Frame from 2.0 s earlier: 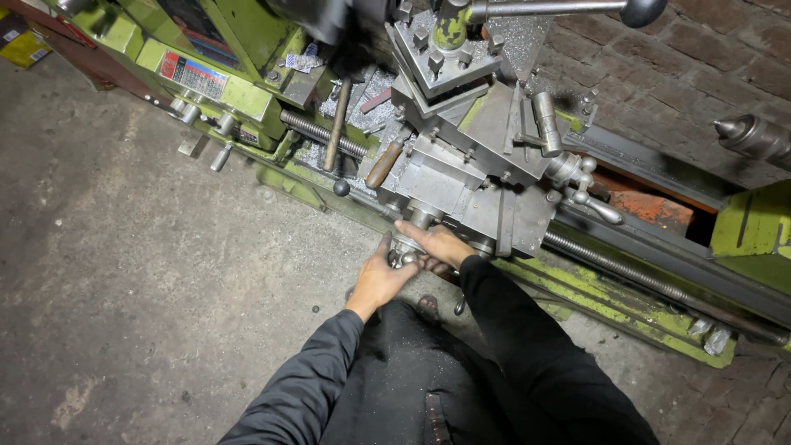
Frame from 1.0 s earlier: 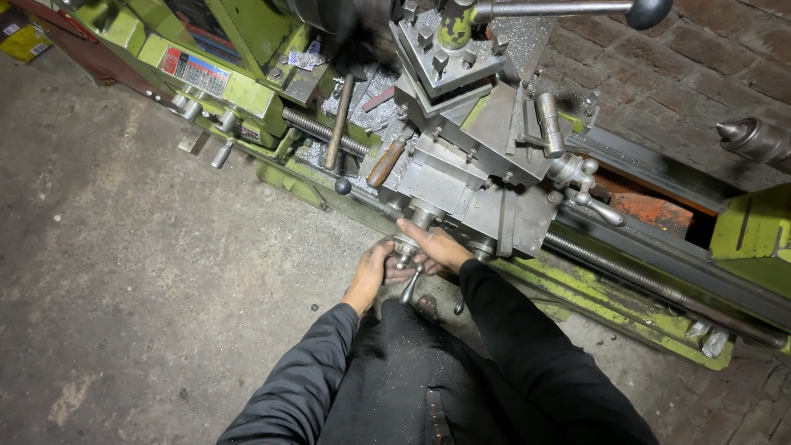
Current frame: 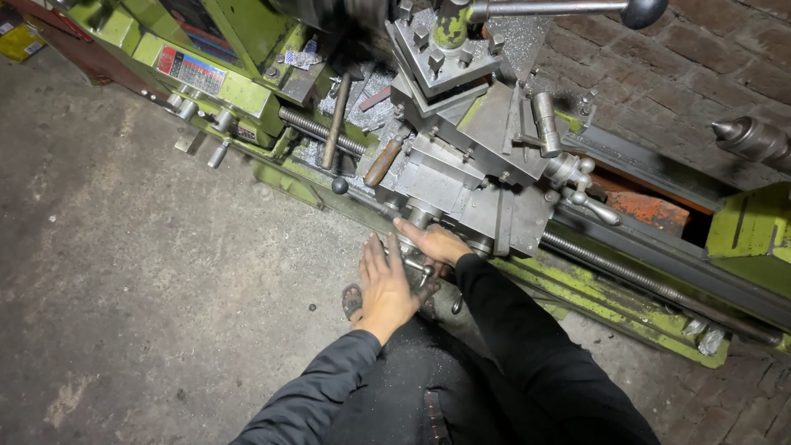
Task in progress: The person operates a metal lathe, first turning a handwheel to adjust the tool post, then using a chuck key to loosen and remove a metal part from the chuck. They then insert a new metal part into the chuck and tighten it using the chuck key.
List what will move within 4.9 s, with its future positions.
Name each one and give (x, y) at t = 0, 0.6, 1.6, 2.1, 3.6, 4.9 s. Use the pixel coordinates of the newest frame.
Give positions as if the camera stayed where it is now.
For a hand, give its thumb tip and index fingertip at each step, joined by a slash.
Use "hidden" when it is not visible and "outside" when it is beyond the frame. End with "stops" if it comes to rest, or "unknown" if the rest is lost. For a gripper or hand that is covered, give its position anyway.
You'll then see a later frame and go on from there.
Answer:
left hand: (435, 290)/(390, 239) (428, 294)/(389, 237) (406, 281)/(389, 240) (391, 267)/(390, 246) (438, 278)/(389, 238) (388, 240)/(396, 241)

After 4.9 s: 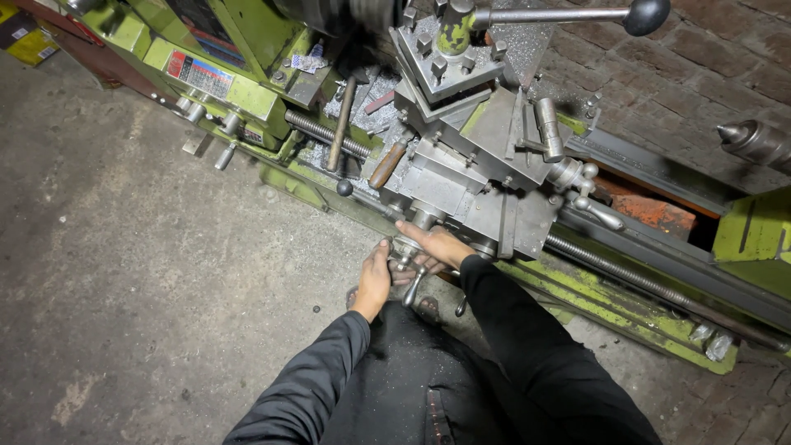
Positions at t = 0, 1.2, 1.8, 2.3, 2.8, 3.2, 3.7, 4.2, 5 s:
left hand: (391, 242)/(398, 243) (427, 303)/(394, 245) (411, 294)/(397, 253) (388, 272)/(398, 254) (382, 263)/(371, 248) (411, 286)/(385, 244) (424, 278)/(392, 251) (403, 260)/(391, 265) (334, 204)/(328, 215)
right hand: (397, 225)/(418, 251) (395, 231)/(419, 251) (397, 227)/(418, 254) (396, 229)/(416, 254) (397, 231)/(421, 254) (396, 232)/(422, 255) (391, 230)/(421, 250) (396, 231)/(425, 255) (382, 219)/(407, 236)

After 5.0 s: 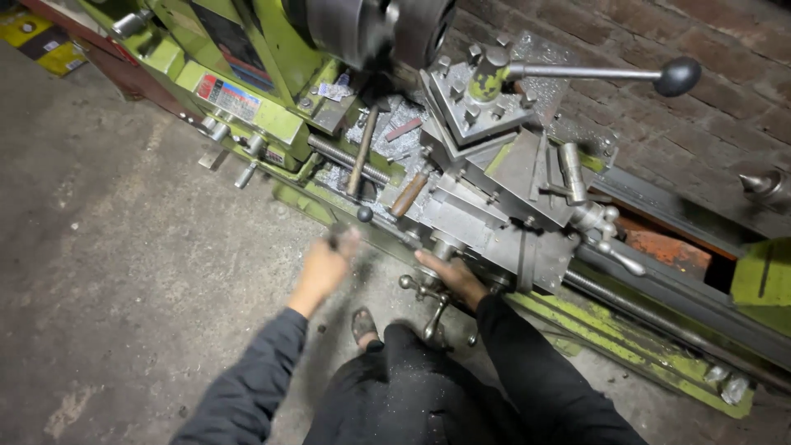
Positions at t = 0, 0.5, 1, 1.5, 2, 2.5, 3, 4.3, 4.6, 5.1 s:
round steel lathe chuck: (351, 27) (351, 27) (351, 27) outside outside outside outside (355, 4) outside outside
finned metal cylinder block: (420, 30) (420, 30) (420, 30) (420, 30) (420, 30) (420, 30) (420, 30) (411, 25) (421, 19) (417, 6)
left hand: (358, 233)/(350, 243) (256, 7)/outside outside outside outside outside outside outside outside (331, 121)/(329, 70)
right hand: (406, 251)/(427, 267) (381, 205)/(390, 194) outside outside outside outside (370, 15)/outside outside outside outside

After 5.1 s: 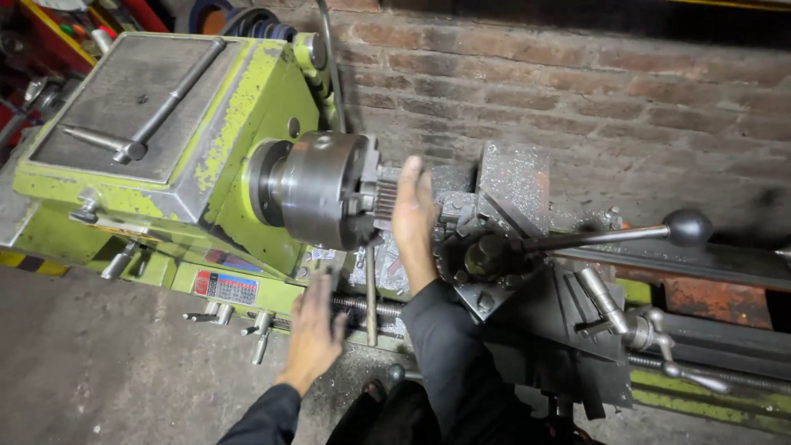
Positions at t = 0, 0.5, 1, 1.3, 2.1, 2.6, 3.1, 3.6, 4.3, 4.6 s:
long-handled steel chuck key: (157, 120) (157, 120) (157, 120) (167, 112) (334, 133) (361, 206) (377, 172) (389, 155) (388, 108) (390, 109)
left hand: (341, 314)/(326, 270) (365, 175)/(341, 143) (335, 192)/(309, 147) (168, 115)/(151, 116) (288, 177)/(283, 167) (315, 232)/(284, 204) (327, 194)/(316, 160) (333, 164)/(323, 130) (346, 124)/(309, 68) (348, 114)/(309, 63)
right hand: (418, 162)/(426, 164) (378, 198)/(426, 182) (380, 183)/(406, 166) (380, 172)/(407, 144) (388, 176)/(396, 170) (385, 176)/(393, 169) (446, 251)/(449, 199) (550, 192)/(575, 135) (525, 8)/outside (413, 119)/(417, 121)

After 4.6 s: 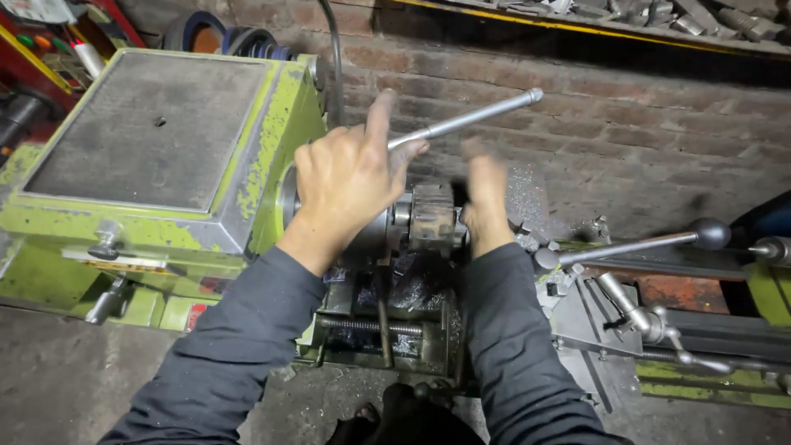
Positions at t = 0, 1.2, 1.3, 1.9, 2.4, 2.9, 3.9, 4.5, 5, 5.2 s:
long-handled steel chuck key: (423, 135) (417, 139) (383, 160) (392, 160) (400, 136) (424, 129) (392, 168) (372, 170) (345, 155) (249, 242)
finned metal cylinder block: (434, 215) (430, 230) (429, 226) (419, 204) (419, 200) (425, 221) (434, 234) (432, 244) (433, 234) (433, 231)
left hand: (423, 143)/(382, 94) (450, 153)/(410, 101) (535, 177)/(538, 143) (581, 172)/(671, 164) (585, 166)/(640, 165) (470, 148)/(468, 87) (383, 207)/(356, 187) (376, 211)/(338, 193) (351, 189)/(317, 185) (266, 216)/(264, 213)
right hand: (461, 145)/(461, 147) (421, 181)/(417, 187) (413, 180)/(410, 186) (431, 175)/(426, 179) (421, 179)/(415, 182) (422, 184)/(422, 190) (548, 6)/(499, 52) (420, 237)/(436, 227) (427, 236)/(437, 223) (421, 232)/(436, 206)

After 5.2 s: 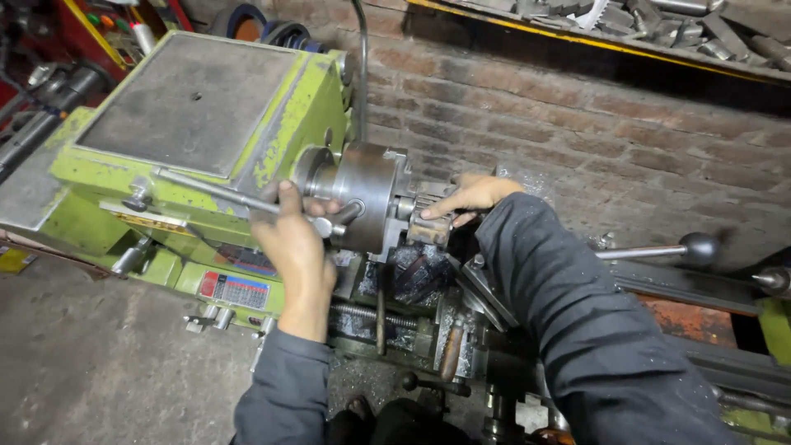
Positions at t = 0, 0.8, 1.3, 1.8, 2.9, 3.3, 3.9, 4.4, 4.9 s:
long-handled steel chuck key: (266, 208) (207, 193) (198, 105) (203, 118) stops
finned metal cylinder block: (433, 215) (480, 186) (479, 150) (464, 154) (460, 128) (461, 130) (464, 129) (454, 131) (457, 135)
left hand: (282, 181)/(282, 180) (231, 179)/(230, 145) (202, 112)/(177, 118) (475, 200)/(461, 111) (424, 93)/(416, 93) (427, 95)/(417, 96) (432, 95)/(411, 99) (419, 103)/(436, 97) (449, 142)/(436, 102)
right hand: (423, 218)/(443, 198) (467, 181)/(514, 158) (489, 118)/(487, 150) (461, 120)/(480, 149) (498, 92)/(480, 131) (496, 93)/(484, 136) (490, 99)/(481, 129) (466, 115)/(496, 135) (467, 113)/(508, 138)

